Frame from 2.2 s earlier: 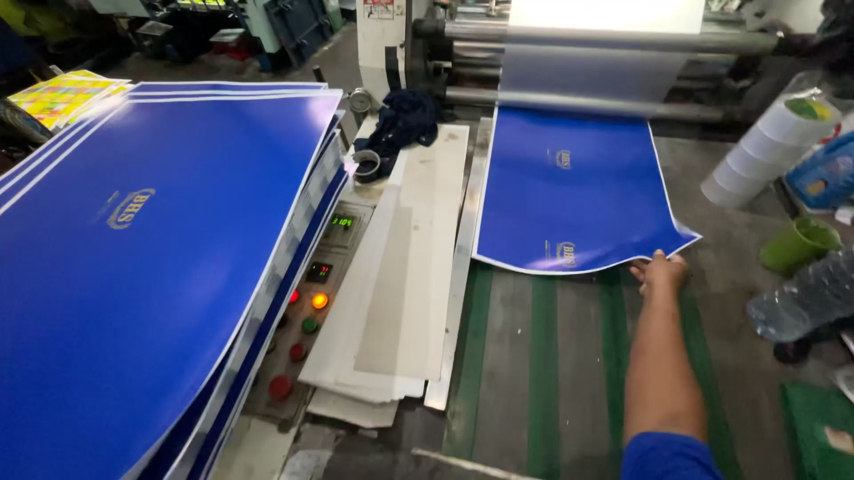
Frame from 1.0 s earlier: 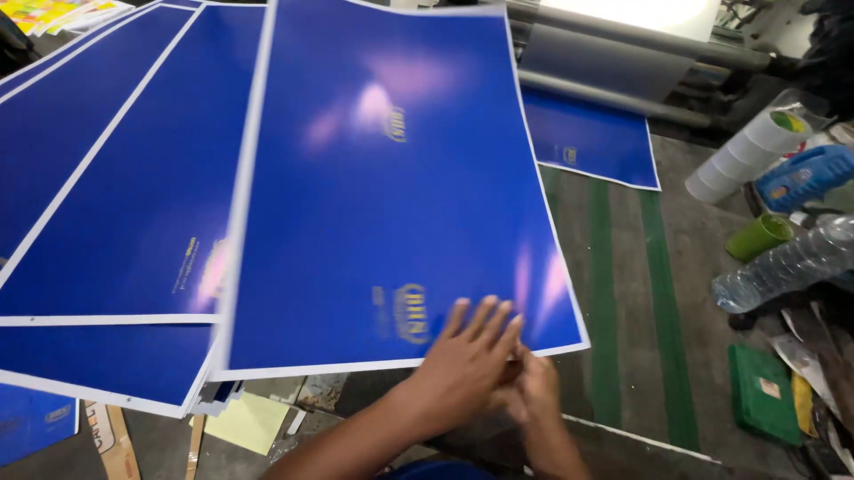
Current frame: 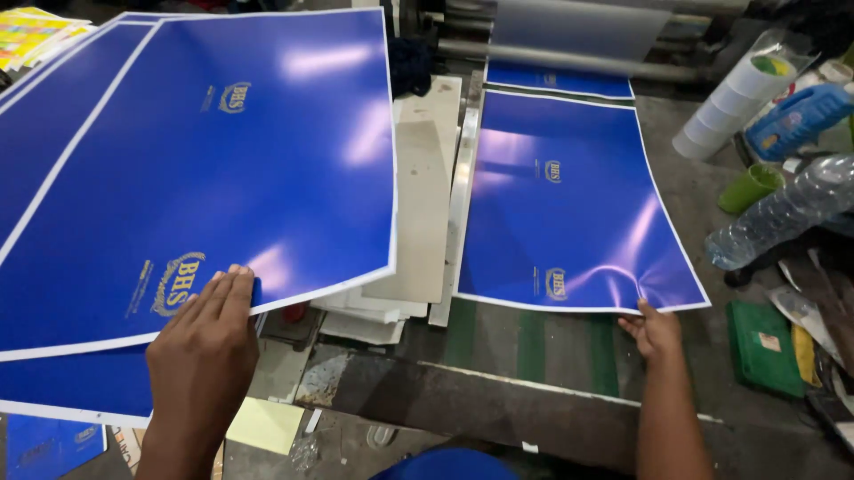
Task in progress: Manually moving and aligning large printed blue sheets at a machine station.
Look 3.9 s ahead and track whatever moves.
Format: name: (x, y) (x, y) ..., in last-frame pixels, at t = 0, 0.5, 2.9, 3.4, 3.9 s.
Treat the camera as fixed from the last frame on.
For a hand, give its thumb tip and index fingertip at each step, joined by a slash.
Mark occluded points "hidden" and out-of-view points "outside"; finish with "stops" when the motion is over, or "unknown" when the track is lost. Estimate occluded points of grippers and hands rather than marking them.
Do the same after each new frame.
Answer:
blue printed sheet: (567, 207) (538, 75) (538, 75) (538, 75) hidden
blue printed sheet: (227, 180) (228, 189) (552, 215) (538, 162) (538, 162)
left hand: (235, 301)/(242, 271) (324, 324)/(322, 290) unknown
right hand: (640, 300)/(638, 297) (608, 296)/(609, 288) (639, 319)/(634, 318) (617, 351)/(616, 339) (553, 339)/(550, 324)

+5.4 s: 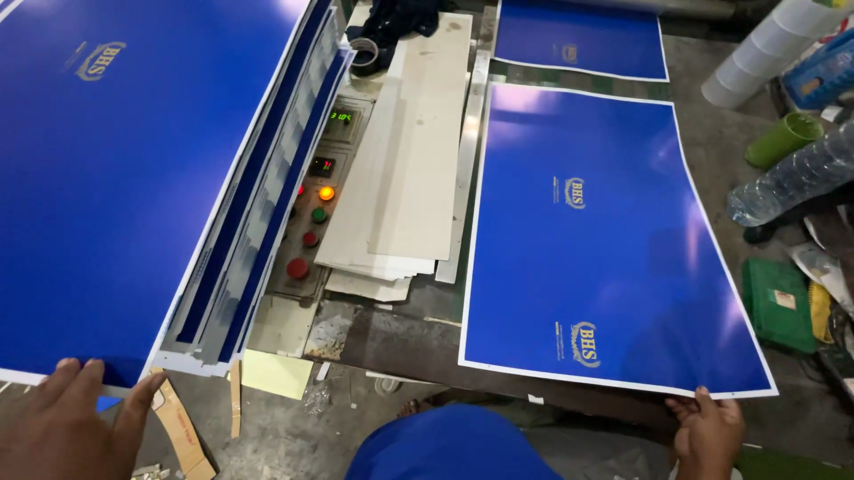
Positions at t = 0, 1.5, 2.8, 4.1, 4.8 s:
blue printed sheet: (598, 243) (595, 102) (595, 102) hidden hidden
blue printed sheet: (113, 173) outside (588, 239) (577, 54) (577, 54)
blue printed sheet: hidden (113, 218) (152, 175) (15, 123) (383, 197)
left hand: (152, 389)/(90, 370) (94, 260)/(118, 258) (219, 345)/(201, 298) (155, 314)/(142, 291) (424, 363)/(418, 324)
right hand: (700, 386)/(700, 380) (550, 291)/(546, 275) (682, 370)/(688, 356) (595, 288)/(599, 274) (539, 300)/(539, 284)

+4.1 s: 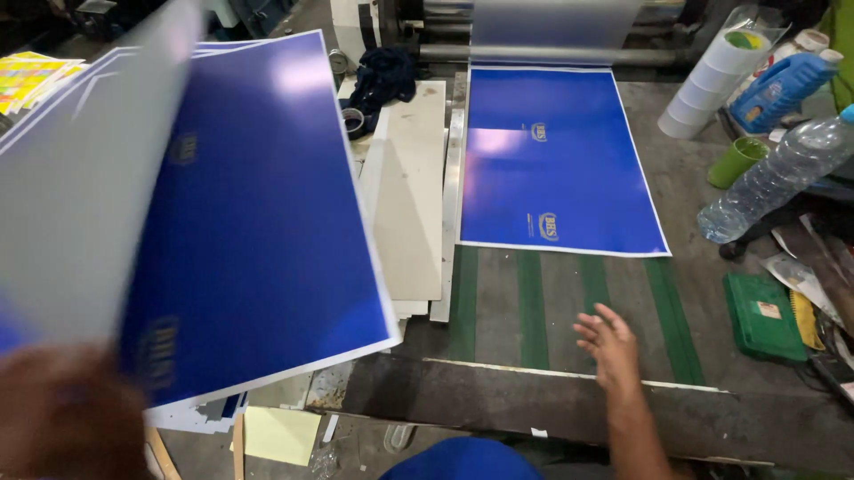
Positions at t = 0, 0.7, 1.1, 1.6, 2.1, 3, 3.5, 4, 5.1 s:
blue printed sheet: (87, 213) (388, 244) (564, 282) (590, 290) (562, 239) (518, 118) stops
blue printed sheet: (254, 227) (254, 227) (221, 241) (250, 227) (228, 229) (371, 266) hidden hidden (555, 244)
blue printed sheet: hidden hidden hidden hidden (41, 281) (41, 281) (41, 281) (60, 275) (183, 286)
left hand: (182, 371)/(171, 351) (431, 401)/(422, 364) (282, 386)/(255, 335) (224, 348)/(211, 348) (210, 348)/(203, 354) (451, 390)/(435, 382) (192, 376)/(131, 372) (71, 413)/(56, 434) (319, 379)/(318, 369)
right hand: (596, 319)/(598, 306) (540, 335)/(538, 320) (684, 407)/(685, 398) (713, 435)/(716, 422) (650, 341)/(644, 337) (531, 338)/(523, 327) unknown

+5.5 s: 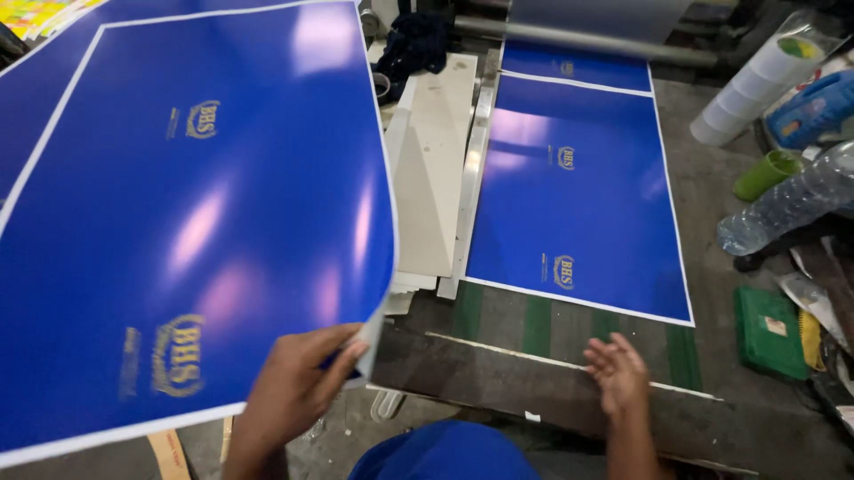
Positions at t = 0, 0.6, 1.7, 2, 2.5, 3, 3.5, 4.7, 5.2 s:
blue printed sheet: (200, 220) (376, 227) (588, 293) (594, 286) (580, 270) (578, 198) (578, 81) stops
blue printed sheet: (33, 107) (33, 107) (139, 133) (102, 86) (179, 191) (242, 178) (289, 233) (588, 284) (589, 270)
blue printed sheet: hidden hidden hidden hidden hidden hidden (61, 150) (142, 147) (134, 131)
left hand: (363, 344)/(366, 328) (522, 372)/(515, 351) (99, 319)/(95, 315) (34, 301)/(33, 294) (290, 318)/(285, 311) (305, 328)/(297, 319) (481, 351)/(476, 344) (167, 320)/(102, 310) (60, 294)/(58, 310)
right hand: (613, 345)/(613, 334) (513, 367)/(510, 364) (690, 426)/(688, 416) (677, 409)/(678, 393) (669, 396)/(672, 377) (658, 293)/(653, 291) (519, 353)/(518, 334) (705, 422)/(707, 412) (688, 407)/(689, 400)

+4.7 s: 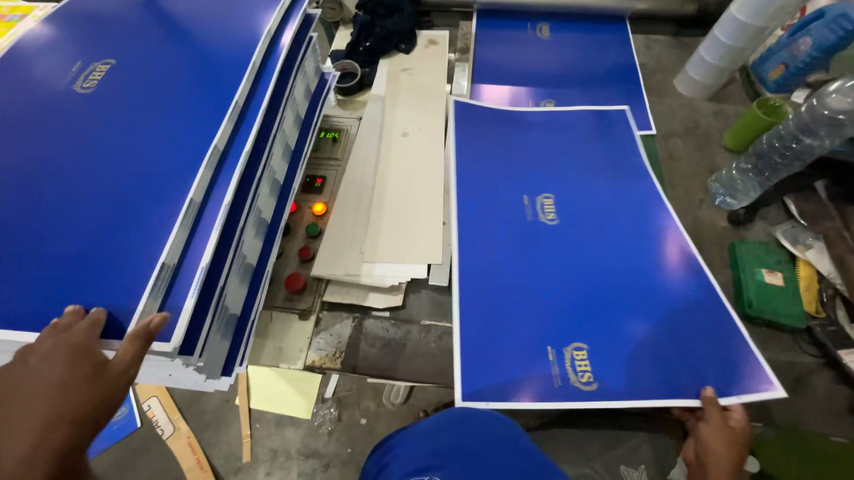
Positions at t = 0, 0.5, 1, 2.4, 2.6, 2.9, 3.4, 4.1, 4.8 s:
blue printed sheet: (580, 260) (580, 246) (566, 193) (561, 70) stops
blue printed sheet: (107, 153) (99, 138) hidden (508, 251) (539, 262) (577, 260) (601, 259) (557, 181) (526, 63)
blue printed sheet: hidden hidden (91, 196) (91, 196) (91, 196) (105, 160) (203, 123) (142, 205) (286, 234)
left hand: (153, 328)/(88, 323) (41, 310)/(43, 326) unknown
right hand: (704, 389)/(705, 379) (686, 375)/(687, 368) (651, 321)/(651, 317) (626, 361)/(623, 357) (669, 375)/(667, 367) (706, 389)/(705, 378) (726, 406)/(723, 399) (643, 294)/(642, 290) (478, 375)/(474, 353)

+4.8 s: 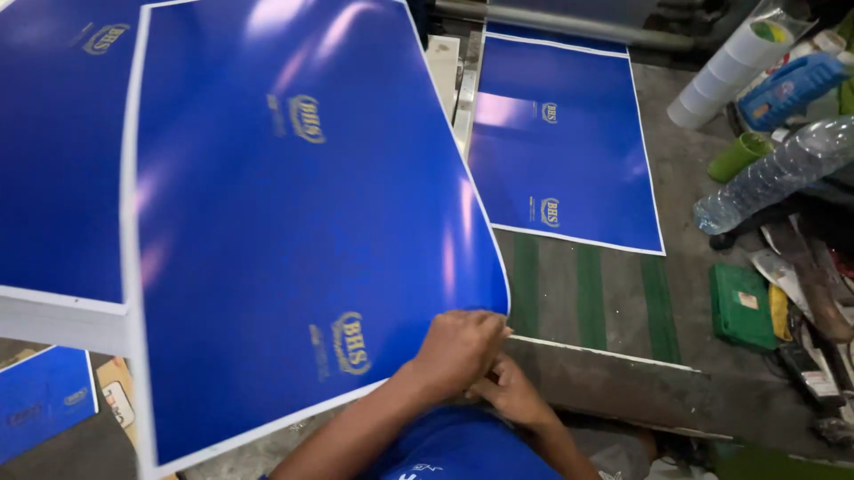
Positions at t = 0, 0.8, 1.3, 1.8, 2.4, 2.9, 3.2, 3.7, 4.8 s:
blue printed sheet: (307, 220) (486, 237) (543, 254) (596, 274) (597, 246) (568, 199) (570, 156) (555, 99) (543, 46)
blue printed sheet: (60, 147) (60, 147) (86, 156) (123, 100) (204, 162) (218, 144) (224, 121) (213, 106) (472, 207)
left hand: (505, 338)/(493, 332) (191, 284)/(141, 276) (105, 308)/(76, 308) (186, 281)/(175, 290) (308, 296)/(297, 298) (306, 305)/(297, 301) (295, 299)/(284, 292) (309, 290)/(299, 279) (352, 319)/(357, 299)
right hand: (474, 376)/(470, 354) (604, 356)/(603, 356) (667, 377)/(663, 371) (706, 412)/(700, 403) (687, 390)/(686, 382) (641, 323)/(641, 317) (636, 261)/(634, 256) (612, 184)/(611, 186) (590, 332)/(588, 327)

